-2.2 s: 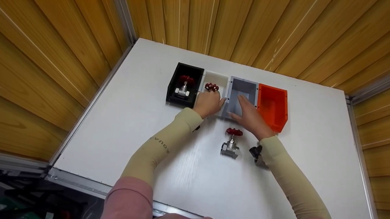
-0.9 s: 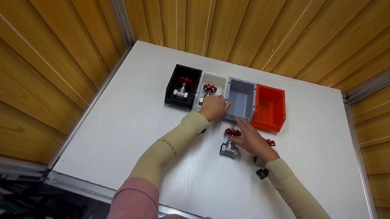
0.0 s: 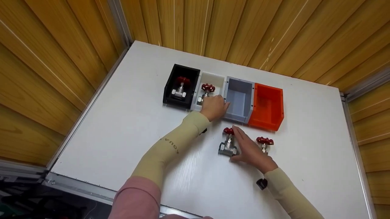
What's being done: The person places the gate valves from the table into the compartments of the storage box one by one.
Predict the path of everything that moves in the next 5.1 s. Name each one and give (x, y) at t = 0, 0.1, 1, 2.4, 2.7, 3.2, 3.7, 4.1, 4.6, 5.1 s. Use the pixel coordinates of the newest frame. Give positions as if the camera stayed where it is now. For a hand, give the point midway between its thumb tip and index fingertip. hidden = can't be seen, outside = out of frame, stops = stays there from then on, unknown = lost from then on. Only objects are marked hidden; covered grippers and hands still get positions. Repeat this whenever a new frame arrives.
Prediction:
steel gate valve with red handwheel: (229, 142) (229, 142) (229, 142) (231, 138) (232, 135) (234, 130) (236, 124) (237, 121) (238, 115) (238, 112)
right hand: (234, 145) (234, 146) (234, 145) (236, 140) (238, 138) (240, 132) (240, 127) (241, 124) (241, 118) (243, 114)

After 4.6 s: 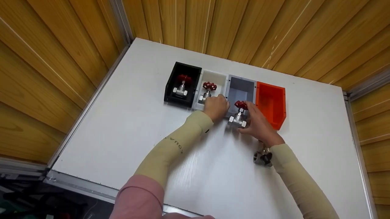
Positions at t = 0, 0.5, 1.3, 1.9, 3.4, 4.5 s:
steel gate valve with red handwheel: (239, 114) (240, 110) (241, 105) (240, 101) (237, 99) (237, 100)
right hand: (243, 117) (245, 113) (244, 108) (244, 103) (240, 100) (242, 100)

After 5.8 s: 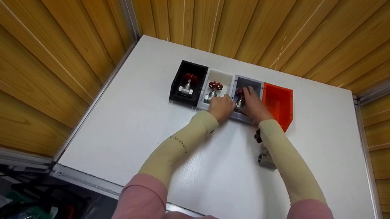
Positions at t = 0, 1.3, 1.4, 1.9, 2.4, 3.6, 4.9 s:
left hand: (234, 105) (241, 98) (242, 99) (248, 103) (252, 105) (259, 114) (263, 116)
right hand: (244, 100) (255, 109) (257, 109) (266, 113) (268, 116) (270, 136) (276, 157)

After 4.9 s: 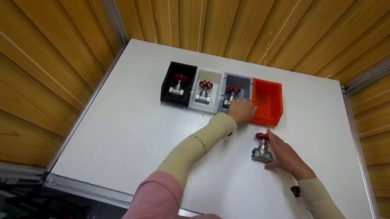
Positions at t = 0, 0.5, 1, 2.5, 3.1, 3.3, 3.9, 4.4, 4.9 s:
steel gate valve with red handwheel: (263, 148) (263, 148) (262, 147) (267, 129) (268, 122) (267, 120) (267, 115) (268, 113) (269, 109)
right hand: (268, 151) (269, 150) (269, 149) (273, 131) (273, 125) (273, 123) (273, 119) (274, 115) (274, 113)

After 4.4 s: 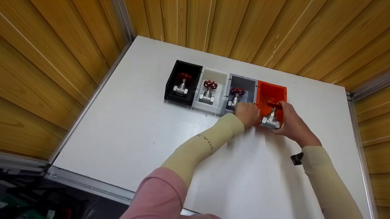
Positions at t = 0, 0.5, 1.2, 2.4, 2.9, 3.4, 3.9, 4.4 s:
steel gate valve with red handwheel: (272, 116) (273, 112) (272, 110) (269, 106) (266, 107) stops
right hand: (278, 119) (278, 116) (277, 113) (275, 108) (270, 108) stops

